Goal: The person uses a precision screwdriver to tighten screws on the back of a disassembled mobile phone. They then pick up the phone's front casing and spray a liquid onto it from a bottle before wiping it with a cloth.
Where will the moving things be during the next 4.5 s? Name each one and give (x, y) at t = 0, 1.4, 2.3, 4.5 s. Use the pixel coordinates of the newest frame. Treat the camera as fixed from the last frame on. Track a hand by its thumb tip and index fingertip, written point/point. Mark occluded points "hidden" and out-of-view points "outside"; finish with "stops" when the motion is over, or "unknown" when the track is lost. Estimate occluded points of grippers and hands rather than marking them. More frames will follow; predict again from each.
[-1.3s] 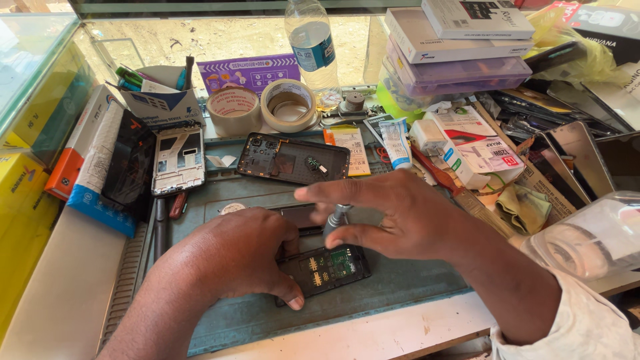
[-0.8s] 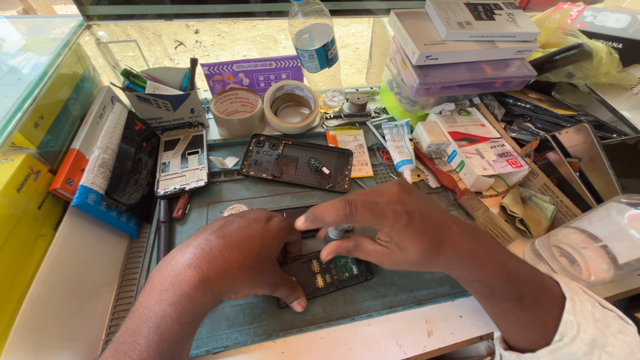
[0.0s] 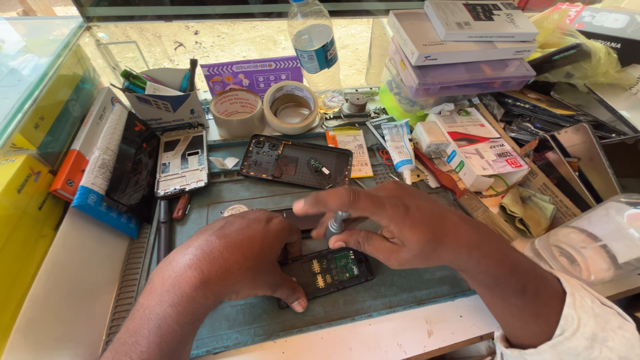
grey precision screwdriver: (336, 225) (368, 193) hidden outside
left hand: (300, 315)/(280, 276) (257, 217)/(248, 202) (270, 216)/(251, 197) (241, 206)/(238, 204)
right hand: (337, 249)/(302, 202) (359, 208)/(328, 161) outside outside

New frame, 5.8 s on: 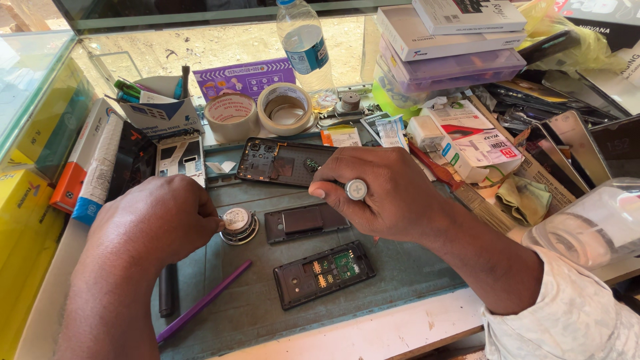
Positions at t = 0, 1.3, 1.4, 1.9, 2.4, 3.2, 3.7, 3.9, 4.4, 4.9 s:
grey precision screwdriver: (356, 191) (349, 199) (348, 201) (344, 209) (346, 213) (326, 166) (326, 164) (326, 164) (323, 171) (321, 175)
left hand: (215, 228)/(209, 225) (218, 214)/(213, 214) (222, 215)/(215, 214) (230, 220)/(217, 219) (225, 214)/(212, 213) (283, 209)/(286, 199) (284, 208)/(299, 206) (287, 206)/(298, 208) (290, 204)/(300, 206) (293, 206)/(297, 213)
right hand: (314, 194)/(320, 188) (311, 201)/(318, 196) (311, 203)/(318, 199) (309, 211)/(318, 206) (307, 214)/(316, 208) (315, 192)/(320, 139) (316, 190)/(329, 116) (317, 190)/(329, 116) (313, 198)/(318, 132) (309, 202)/(311, 133)

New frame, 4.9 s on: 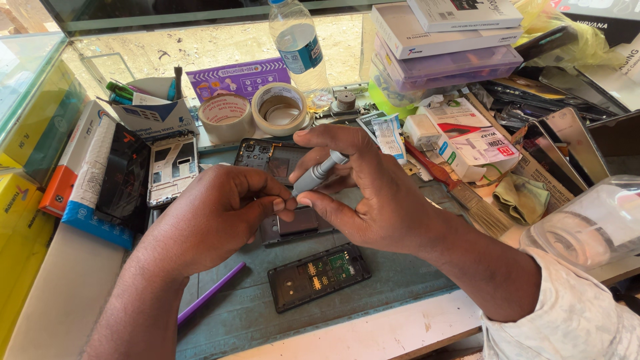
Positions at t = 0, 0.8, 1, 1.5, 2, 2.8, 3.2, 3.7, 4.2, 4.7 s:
grey precision screwdriver: (316, 175) (334, 220) (338, 252) (330, 264) (326, 262) (328, 258) (331, 266) (327, 268) (330, 263) (332, 270)
left hand: (289, 207)/(293, 214) (302, 274)/(291, 245) (298, 293)/(284, 255) (292, 307)/(282, 262) (288, 309)/(283, 261) (290, 306)/(286, 259) (292, 306)/(283, 263) stops
right hand: (305, 202)/(305, 132) (338, 244)/(304, 185) (344, 273)/(309, 234) (337, 287)/(304, 256) (336, 283)/(295, 252) (337, 276)/(294, 233) (336, 291)/(299, 260) (335, 287)/(291, 262) (339, 290)/(301, 256) (339, 295)/(309, 272)

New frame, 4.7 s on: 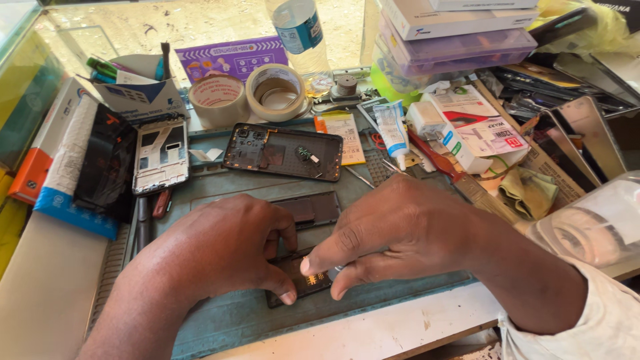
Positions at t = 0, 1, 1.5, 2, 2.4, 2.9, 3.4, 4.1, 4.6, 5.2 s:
grey precision screwdriver: (335, 271) (334, 264) (328, 257) (340, 251) (400, 124) (399, 143) (392, 150) (367, 186) (376, 217) (369, 224)
left hand: (288, 305)/(279, 259) (290, 304)/(283, 258) (288, 304)/(283, 253) (287, 305)/(285, 251) (288, 310)/(276, 260) (288, 312)/(277, 258) (266, 216)/(259, 198) (281, 226)/(276, 206) (288, 224)/(282, 202) (290, 285)/(282, 263)
right hand: (343, 298)/(311, 274) (336, 291)/(291, 255) (337, 279)/(299, 246) (338, 288)/(316, 245) (380, 148)/(363, 103) (378, 144)/(360, 120) (369, 158)/(354, 138) (353, 199)/(333, 180) (365, 274)/(351, 234) (373, 276)/(355, 225)

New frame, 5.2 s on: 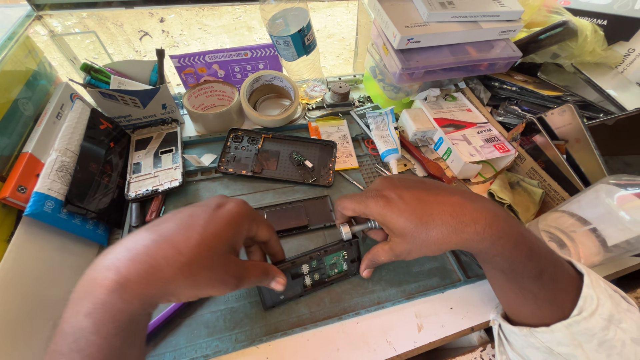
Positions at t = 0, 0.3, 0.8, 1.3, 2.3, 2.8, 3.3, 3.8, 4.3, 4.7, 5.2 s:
grey precision screwdriver: (364, 227) (367, 225) (370, 221) (364, 205) (334, 213) (331, 215) (321, 222) (313, 220) (320, 214) (320, 212) (309, 260)
small black phone with exposed green circuit board: (311, 271) (309, 270) (307, 268) (313, 269) (313, 270) (315, 270) (316, 271) (314, 272) (313, 274) (315, 271) (299, 285)
left hand: (286, 286)/(278, 265) (266, 261)/(264, 262) (270, 258)/(263, 259) (273, 267)/(268, 264) (284, 290)/(264, 271) (282, 292)/(264, 269) (282, 293)/(262, 272) (279, 291)/(264, 272) (280, 292)/(260, 275) (280, 289)/(263, 271) (269, 272)/(263, 260)
right hand: (368, 278)/(350, 228) (367, 271)/(351, 229) (365, 245)/(351, 226) (349, 223)/(340, 202) (331, 228)/(307, 193) (326, 235)/(300, 200) (320, 245)/(289, 200) (308, 247)/(289, 197) (313, 243)/(288, 190) (322, 237)/(290, 176) (308, 290)/(285, 227)

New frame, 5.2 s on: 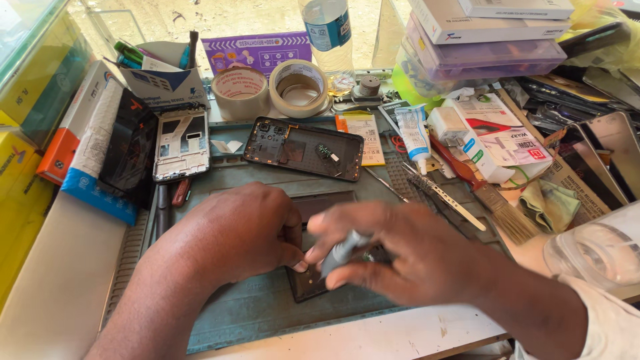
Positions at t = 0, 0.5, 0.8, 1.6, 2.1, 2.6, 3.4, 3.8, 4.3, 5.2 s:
grey precision screwdriver: (342, 253) (339, 261) (365, 239) (376, 254) (367, 257) (362, 254) (362, 250) (360, 261) (362, 270) (363, 262)
small black phone with exposed green circuit board: (322, 277) (323, 276) (333, 268) (330, 273) (334, 271) (336, 269) (337, 269) (332, 277) (328, 277) (333, 271)
right hand: (337, 283)/(322, 218) (337, 284)/(308, 234) (361, 261)/(338, 224) (385, 264)/(362, 259) (377, 260)/(360, 252) (366, 267)/(348, 244) (368, 265)/(341, 236) (361, 277)/(337, 259) (361, 287)/(336, 267) (363, 289)/(336, 257)

